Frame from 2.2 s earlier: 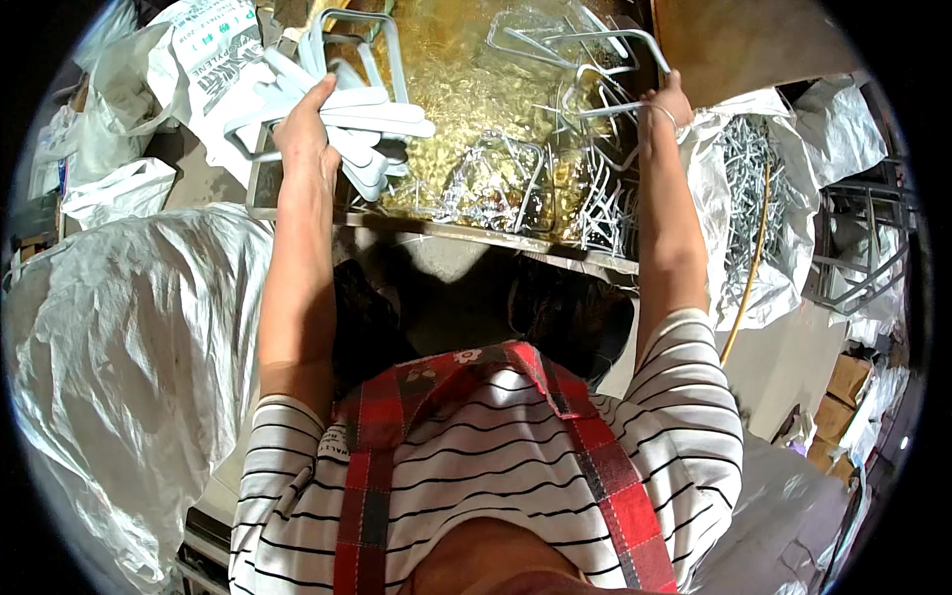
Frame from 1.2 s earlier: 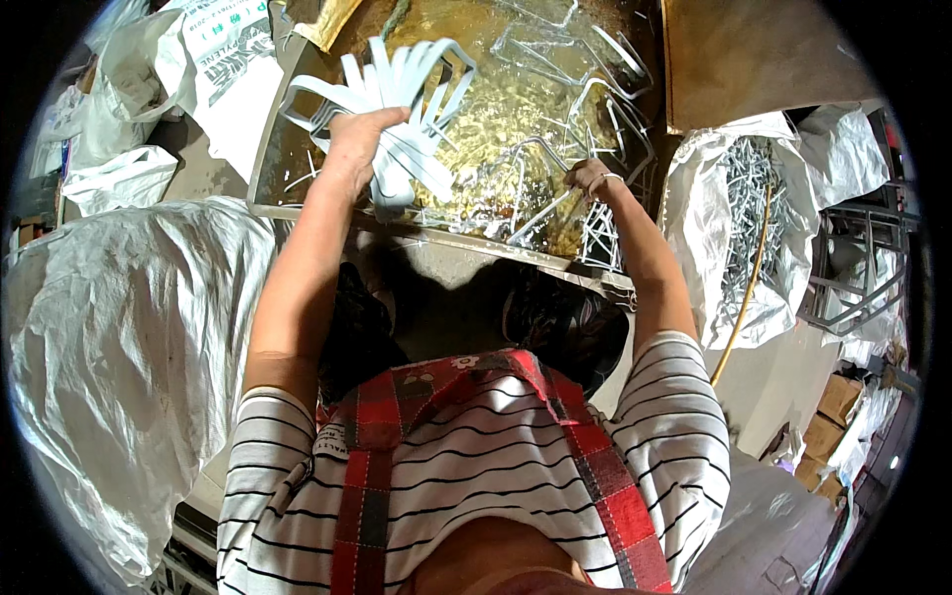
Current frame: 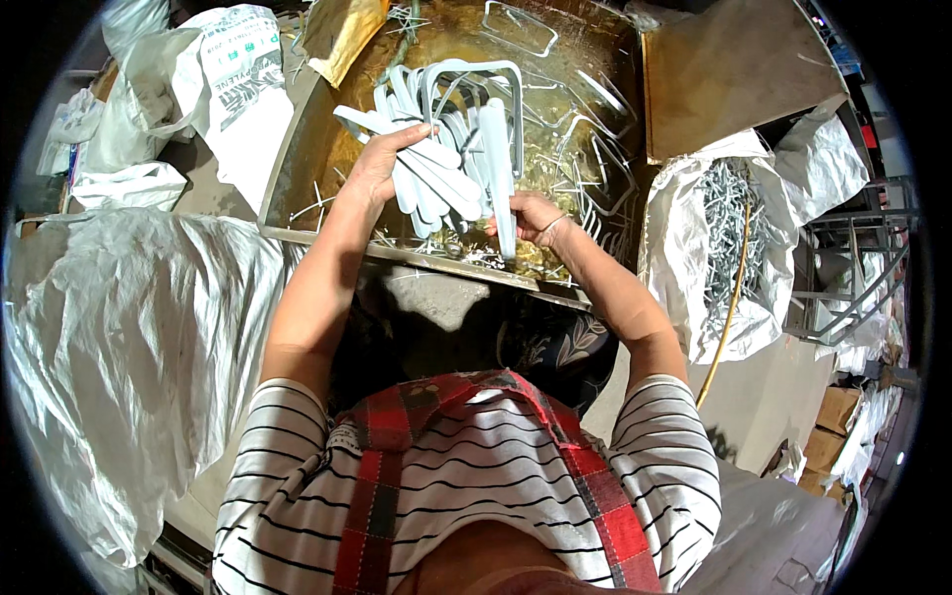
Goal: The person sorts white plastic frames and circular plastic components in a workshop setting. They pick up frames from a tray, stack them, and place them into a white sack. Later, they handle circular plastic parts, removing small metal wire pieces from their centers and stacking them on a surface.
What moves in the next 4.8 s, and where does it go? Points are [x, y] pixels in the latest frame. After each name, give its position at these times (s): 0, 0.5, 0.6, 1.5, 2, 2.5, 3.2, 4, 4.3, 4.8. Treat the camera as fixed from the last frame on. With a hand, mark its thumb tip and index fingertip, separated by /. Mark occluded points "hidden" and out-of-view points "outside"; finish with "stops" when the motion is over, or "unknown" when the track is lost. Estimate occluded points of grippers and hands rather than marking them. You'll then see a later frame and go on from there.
bundle of white plastic frames: [434, 152] [425, 145] [446, 151] [448, 161] [444, 168] [441, 167] [412, 153] [422, 145] [384, 145] [353, 139]
left hand: [424, 125]/[432, 126] [422, 125]/[427, 125] [440, 137]/[445, 137] [451, 142]/[452, 136] [441, 145]/[444, 143] [454, 149]/[448, 142] [410, 116]/[404, 116] [440, 145]/[438, 129] [387, 117]/[388, 119] [368, 131]/[367, 126]
right hand: [495, 196]/[491, 202] [562, 135]/[549, 129] [506, 123]/[488, 107] [481, 156]/[487, 147] [469, 134]/[466, 118] [476, 171]/[482, 170] [523, 223]/[523, 220] [469, 152]/[469, 129] [489, 96]/[493, 81] [486, 193]/[485, 197]

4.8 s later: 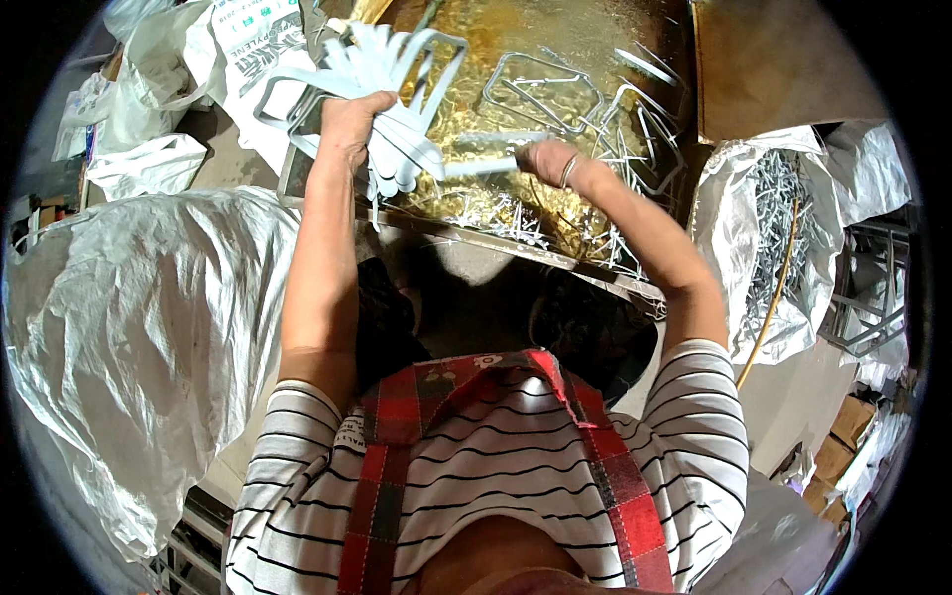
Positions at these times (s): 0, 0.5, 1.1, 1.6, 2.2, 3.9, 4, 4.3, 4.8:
bundle of white plastic frames: [375, 104] [446, 105] [390, 87] [478, 136] [418, 105] [534, 179] [531, 175] [484, 154] [498, 186]
left hand: [392, 95]/[391, 89] [443, 69]/[455, 73] [397, 64]/[385, 57] [486, 116]/[493, 101] [393, 64]/[384, 57] [540, 183]/[593, 186] [535, 170]/[587, 176] [479, 129]/[525, 136] [437, 148]/[516, 125]
right hand: [525, 161]/[523, 164] [508, 38]/outside [517, 210]/[536, 183] [486, 83]/[479, 83] [609, 68]/[608, 68] [541, 192]/[515, 185] [539, 191]/[513, 185] [575, 202]/[540, 175] [566, 60]/[552, 13]

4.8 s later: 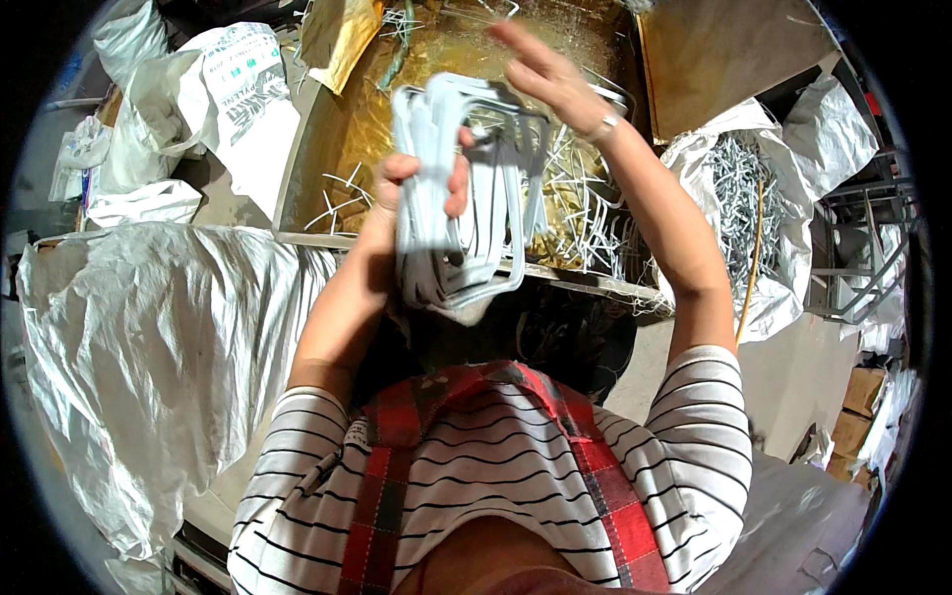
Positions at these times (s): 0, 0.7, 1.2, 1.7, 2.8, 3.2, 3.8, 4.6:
bundle of white plastic frames: [461, 193] [419, 172] [352, 101] [62, 412] [129, 394] [102, 409] hidden hidden
white woven sack of frames: [161, 369] [161, 369] [161, 369] [156, 377] [137, 513] [139, 416] [158, 351] [158, 351]
left hand: [408, 165]/[472, 143] [314, 165]/[382, 116] [220, 239]/[207, 171] [93, 501]/[92, 493] [157, 535]/[125, 525] [152, 527]/[142, 525] outside/[240, 585] [454, 139]/[457, 120]
right hand: [505, 83]/[496, 47] [458, 174]/[445, 158] [486, 91]/[461, 56] unknown

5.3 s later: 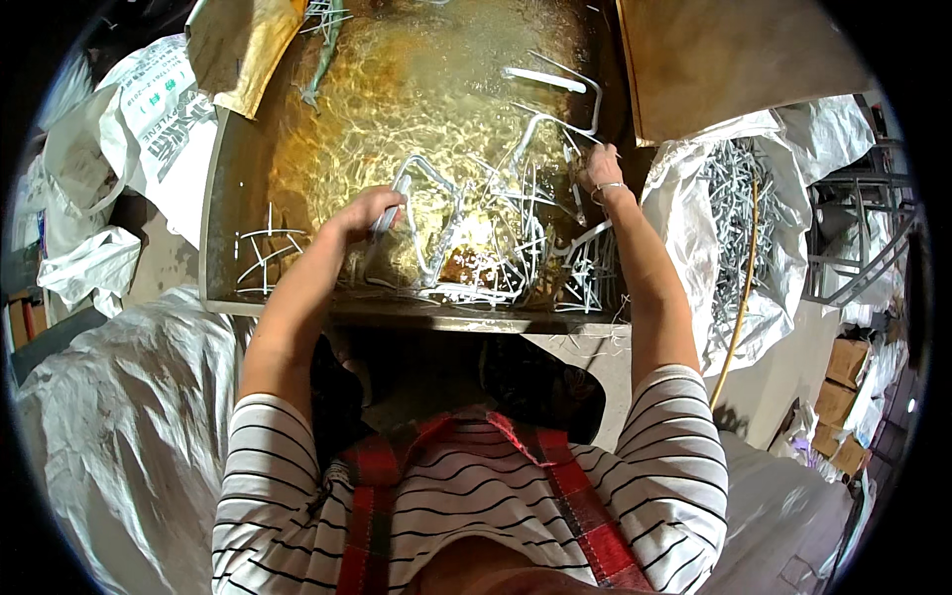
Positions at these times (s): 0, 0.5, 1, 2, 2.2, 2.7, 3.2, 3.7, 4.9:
small bundle of white plastic frames: [416, 220] [320, 205] [384, 199] [222, 191] [312, 181] [352, 184] [356, 161] [277, 175] hidden
left hand: [400, 204]/[400, 204] [332, 181]/[334, 183] [375, 159]/[381, 164] [200, 164]/[223, 174] [335, 164]/[332, 173] [332, 148]/[343, 166] [232, 155]/[276, 167] [300, 164]/[299, 154] unknown
right hand: [582, 164]/[589, 146] [597, 152]/[597, 144] [418, 245]/[413, 219] [589, 153]/[599, 160] [549, 137]/[555, 118] [423, 192]/[413, 149] [483, 167]/[425, 176] [503, 203]/[505, 145] outside

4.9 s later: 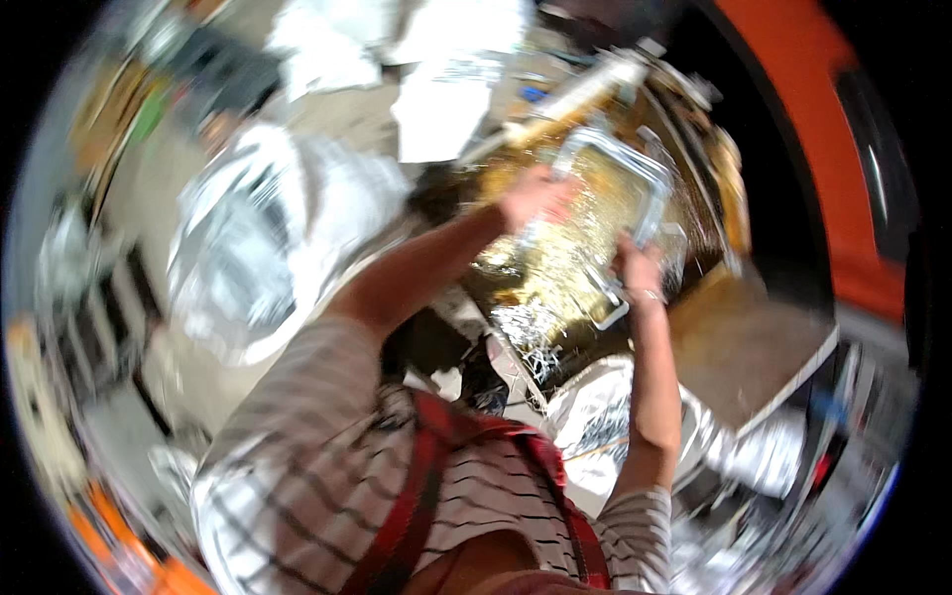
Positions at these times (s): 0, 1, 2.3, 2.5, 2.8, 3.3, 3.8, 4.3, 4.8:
small bundle of white plastic frames: [610, 201] [274, 214] hidden hidden hidden hidden hidden hidden hidden
white woven sack of frames: [271, 241] [294, 237] [277, 237] [304, 240] stops
left hand: [577, 186]/[571, 187] [275, 230]/[269, 232] [208, 381]/[195, 385] [220, 425]/[214, 432] [221, 470]/[222, 475] [247, 549]/[251, 548] outside outside outside
right hand: [618, 234]/[618, 247] [359, 224]/[366, 224] [213, 225]/[214, 203] [154, 290]/[152, 277] [156, 332]/[158, 326] [175, 356]/[177, 345] [166, 427]/[165, 421] [193, 480]/[192, 475] [209, 518]/[210, 516]

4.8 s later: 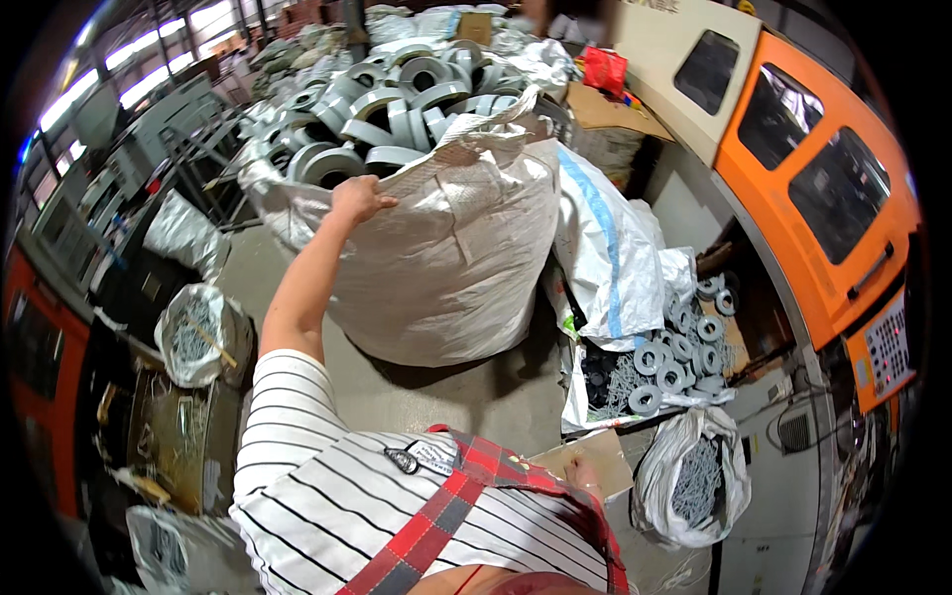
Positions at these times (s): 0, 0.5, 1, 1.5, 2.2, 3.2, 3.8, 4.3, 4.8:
large white bulk bag: [424, 245] [431, 258] [423, 241] [424, 249] [449, 212] [440, 140] stops
pile of grey circular plastic parts: [379, 116] [379, 116] [379, 116] [403, 149] [414, 157] [403, 172] stops
left hand: [398, 205]/[373, 196] [411, 252]/[388, 258] [394, 204]/[380, 190] [406, 138]/[409, 90] [457, 116]/[459, 89] [410, 85]/[388, 55] [394, 122]/[378, 91] [402, 87]/[387, 67] [393, 90]/[374, 75]
right hand: [567, 466]/[572, 465] [613, 433]/[616, 434] [601, 186]/[605, 183] [549, 90]/[562, 94] [544, 80]/[554, 81] [430, 77]/[431, 75] [443, 129]/[443, 108] [434, 113]/[422, 94] [436, 95]/[435, 93]

